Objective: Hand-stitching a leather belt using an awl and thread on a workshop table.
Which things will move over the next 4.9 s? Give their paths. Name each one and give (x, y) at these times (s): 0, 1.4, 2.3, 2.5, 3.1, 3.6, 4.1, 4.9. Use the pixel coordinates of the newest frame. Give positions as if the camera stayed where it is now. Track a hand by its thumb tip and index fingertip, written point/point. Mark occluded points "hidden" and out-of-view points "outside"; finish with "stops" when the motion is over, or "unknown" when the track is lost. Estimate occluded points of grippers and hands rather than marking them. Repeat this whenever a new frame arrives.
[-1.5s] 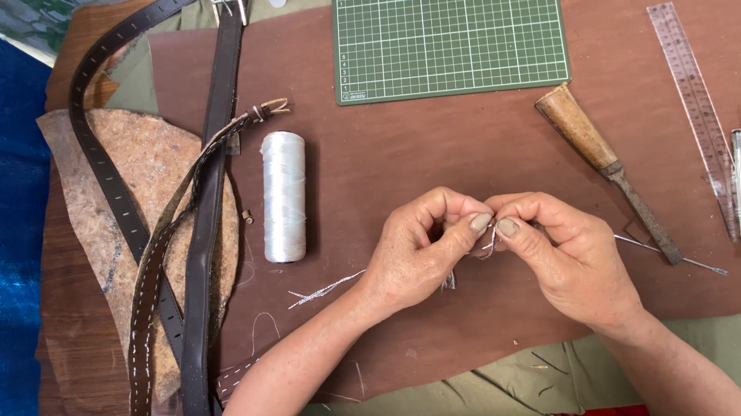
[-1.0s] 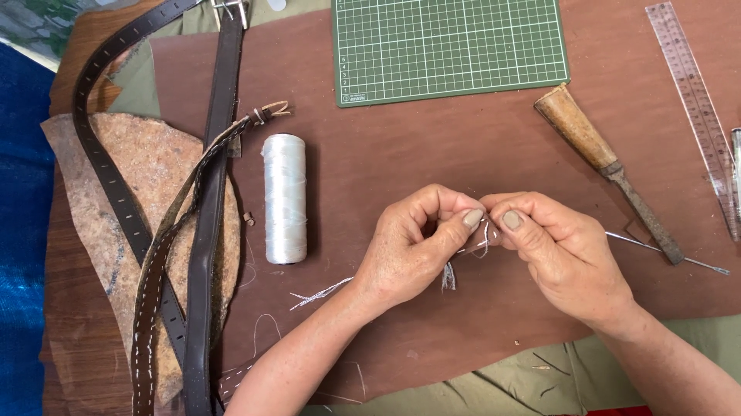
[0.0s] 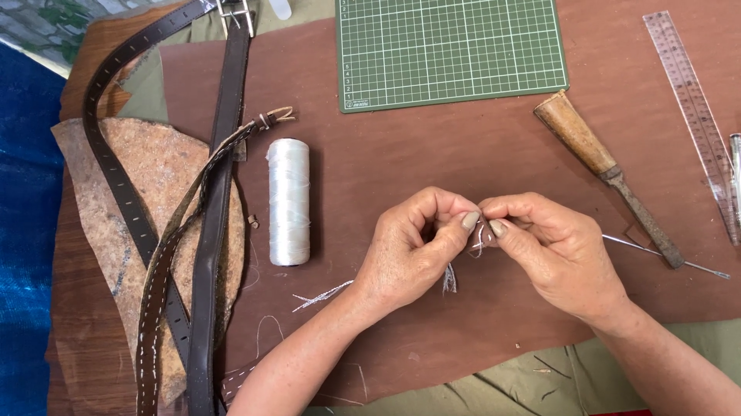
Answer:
brown leather belt with white stitching: (483, 237) (481, 248) (478, 250) (477, 249) (490, 252) (491, 256) (479, 255) (473, 268)
white stitching thread: (480, 235) (485, 247) (481, 250) (482, 246) (487, 250) (490, 252) (483, 245) (481, 258)
left hand: (470, 218)/(472, 225) (473, 236)/(473, 244) (467, 240)/(472, 246) (472, 229)/(466, 241) (473, 239)/(471, 246) (479, 241)/(468, 246) (472, 232)/(481, 222) (476, 233)/(478, 238)
right hand: (495, 228)/(484, 214) (493, 240)/(484, 251) (490, 243)/(476, 244) (489, 237)/(485, 252) (501, 232)/(492, 244) (504, 237)/(496, 246) (489, 250)/(490, 231) (481, 245)/(482, 232)

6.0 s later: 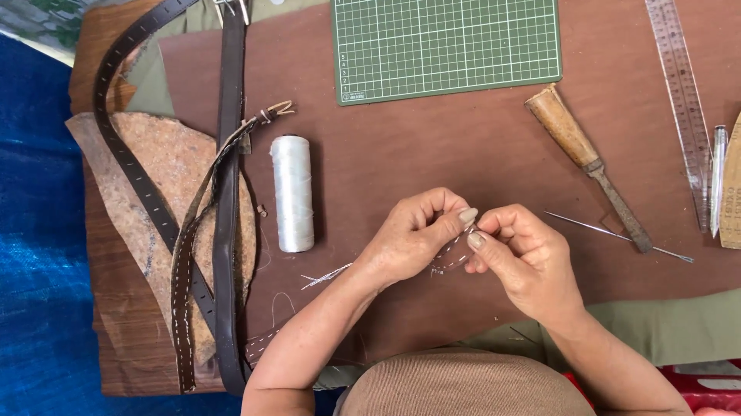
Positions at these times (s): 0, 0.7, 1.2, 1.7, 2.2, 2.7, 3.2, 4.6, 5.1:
brown leather belt with white stitching: (456, 251) (456, 246) (455, 244) (459, 241) (457, 244) (461, 247) (463, 243) (463, 237) (463, 248)
left hand: (478, 218)/(476, 230) (484, 215)/(484, 226) (478, 213)/(483, 219) (468, 226)/(472, 216) (469, 225)/(472, 225) (463, 228)/(466, 228) (466, 223)/(469, 223) (464, 223)/(465, 221) (466, 232)/(474, 219)
right hand: (475, 240)/(477, 234) (477, 236)/(477, 232) (475, 228)/(473, 227) (472, 230)/(470, 231) (471, 234)/(467, 239) (474, 234)/(472, 243) (476, 233)/(473, 241) (472, 220)/(471, 227) (474, 229)/(470, 236)

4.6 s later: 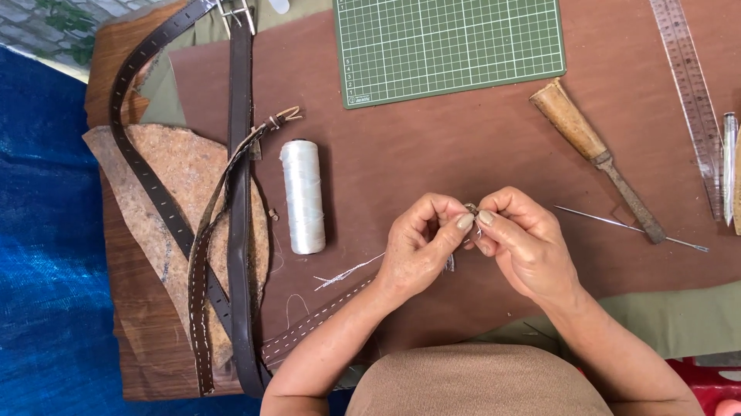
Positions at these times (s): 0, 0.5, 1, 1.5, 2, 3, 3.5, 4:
brown leather belt with white stitching: (472, 231) (472, 242) (472, 246) (468, 251) (469, 245) (465, 224) (462, 279) (468, 286)
white stitching thread: (477, 228) (477, 236) (475, 235) hidden hidden (469, 225) (473, 268) (467, 283)
left hand: (473, 217)/(474, 215) (476, 225)/(483, 212) (469, 230)/(473, 223) (462, 232)/(467, 238) (460, 228)/(467, 234) (465, 236)/(461, 220) (460, 263)/(461, 252) (458, 291)/(456, 266)
right hand: (480, 215)/(480, 222) (482, 224)/(479, 231) (478, 230)/(478, 236) (475, 237)/(476, 243) (482, 233)/(478, 240) (475, 225)/(471, 232) (472, 270)/(458, 237) (471, 260)/(458, 252)

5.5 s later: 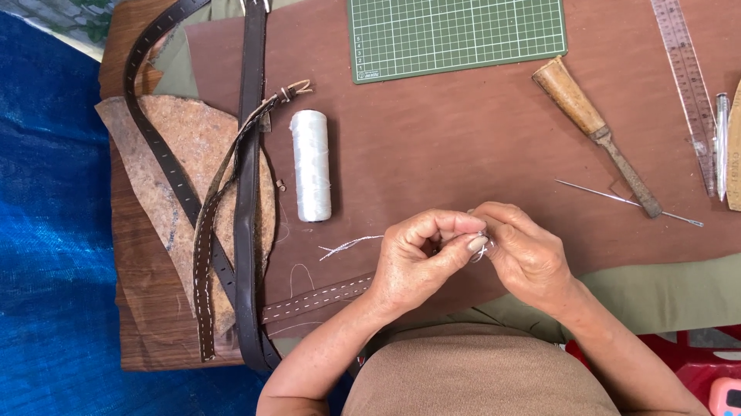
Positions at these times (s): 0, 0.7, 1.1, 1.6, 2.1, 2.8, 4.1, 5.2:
brown leather belt with white stitching: (482, 246) (480, 244) (482, 244) (477, 233) (470, 211) (451, 224) (447, 229) (438, 231)
white stitching thread: (480, 250) (479, 248) (482, 245) (475, 241) (472, 206) (467, 229) (455, 214) (455, 213)
left hand: (478, 241)/(478, 221) (472, 238)/(473, 221) (478, 235)/(478, 220) (475, 229)/(475, 211) (457, 205)/(456, 188) (445, 209)/(454, 198) (446, 214)/(454, 202) (438, 211)/(448, 203)
right hand: (473, 235)/(470, 233) (474, 239)/(474, 240) (465, 246)/(467, 246) (477, 238)/(465, 227) (458, 226)/(469, 210) (481, 209)/(471, 204) (457, 197)/(459, 202) (473, 213)/(473, 217)

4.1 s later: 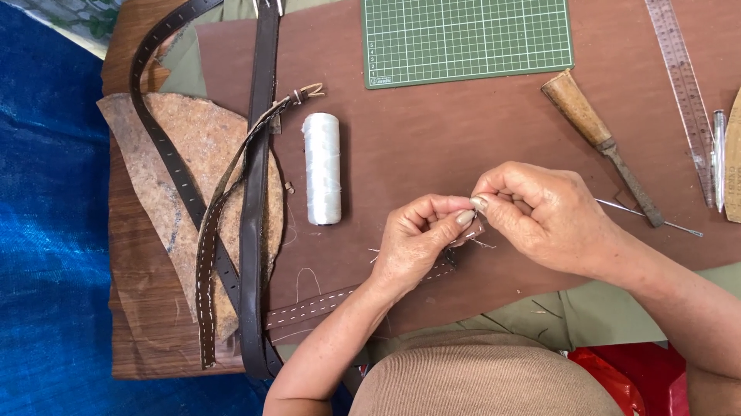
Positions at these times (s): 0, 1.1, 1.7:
right hand: (480, 201)/(481, 205) (494, 217)/(494, 221) (484, 208)/(482, 212)

